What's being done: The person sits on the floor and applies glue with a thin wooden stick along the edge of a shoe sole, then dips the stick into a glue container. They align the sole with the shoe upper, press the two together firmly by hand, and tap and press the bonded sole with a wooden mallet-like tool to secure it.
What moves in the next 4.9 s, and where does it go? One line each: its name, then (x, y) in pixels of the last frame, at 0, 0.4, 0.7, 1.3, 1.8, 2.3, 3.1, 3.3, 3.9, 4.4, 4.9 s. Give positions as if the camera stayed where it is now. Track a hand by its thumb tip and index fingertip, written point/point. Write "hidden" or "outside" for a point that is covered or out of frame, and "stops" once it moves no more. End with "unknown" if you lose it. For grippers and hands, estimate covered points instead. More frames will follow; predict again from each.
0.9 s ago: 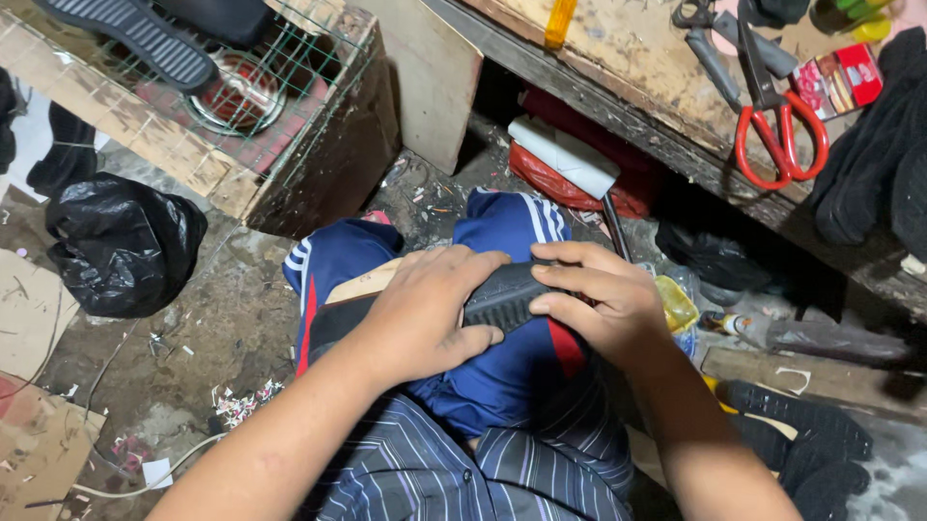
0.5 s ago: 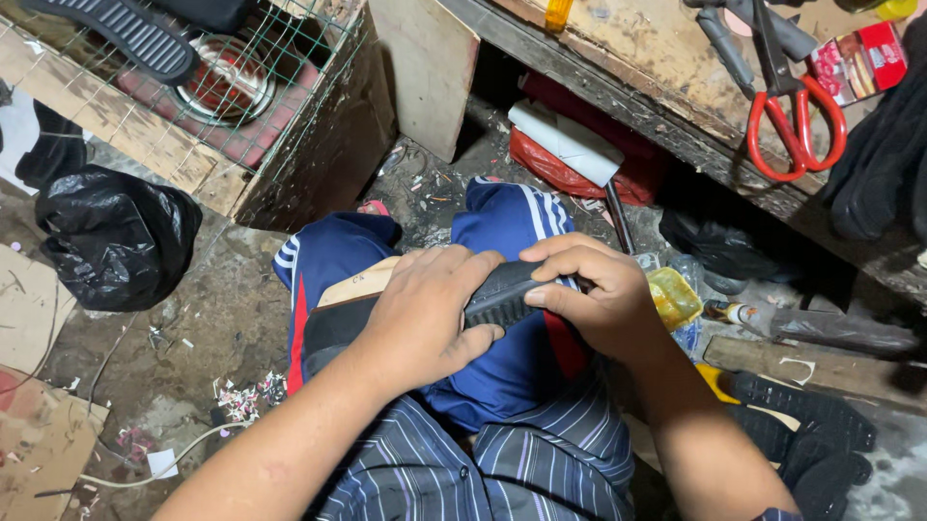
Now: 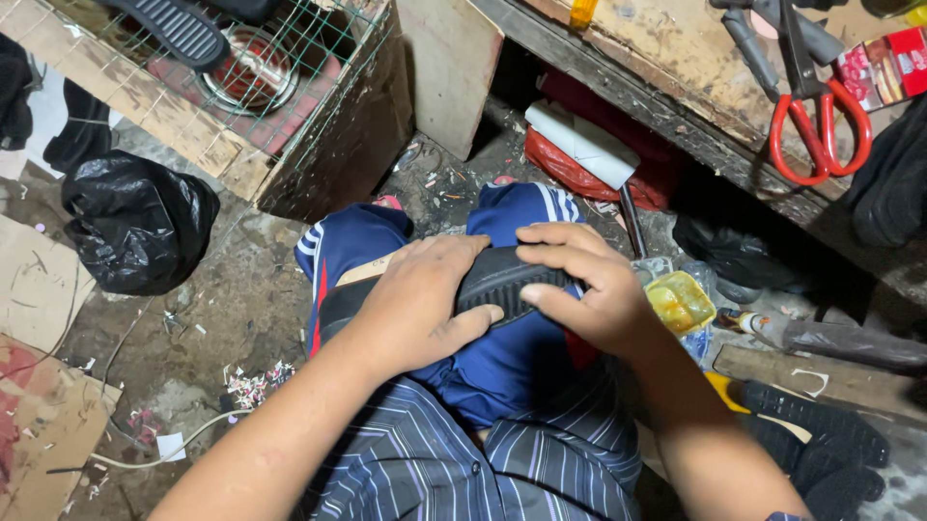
left hand: (494, 316)/(483, 238) (502, 307)/(489, 242) (495, 312)/(486, 240) (490, 313)/(475, 230) (402, 327)/(383, 264) (409, 333)/(384, 274) (402, 341)/(382, 285) (403, 337)/(387, 290) (397, 327)/(385, 296) (392, 332)/(380, 295) (389, 318)/(380, 296)
right hand: (536, 292)/(529, 256) (526, 290)/(534, 262) (522, 289)/(521, 259) (511, 281)/(514, 250) (493, 286)/(488, 260) (489, 294)/(489, 254) (426, 331)/(420, 296) (418, 331)/(414, 301) (405, 329)/(410, 304) (409, 329)/(408, 307) (414, 331)/(418, 286)

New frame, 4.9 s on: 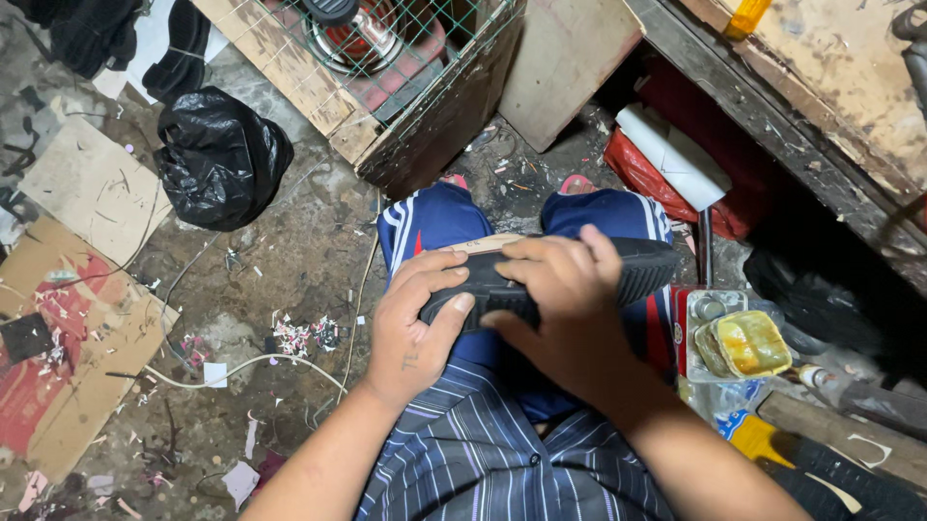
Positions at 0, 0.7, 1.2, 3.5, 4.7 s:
black shoe with ribbed sole: (545, 279) (546, 281) (531, 279) (546, 247) (557, 236)
dark wooden mallet-like stick: (884, 405) (884, 405) (884, 405) hidden (623, 278)
left hand: (464, 299)/(460, 275) (468, 314)/(459, 287) (471, 304)/(446, 264) (476, 241)/(470, 221) (493, 227)/(484, 211)
right hand: (488, 317)/(501, 274) (500, 303)/(508, 278) (555, 315)/(587, 235) unknown

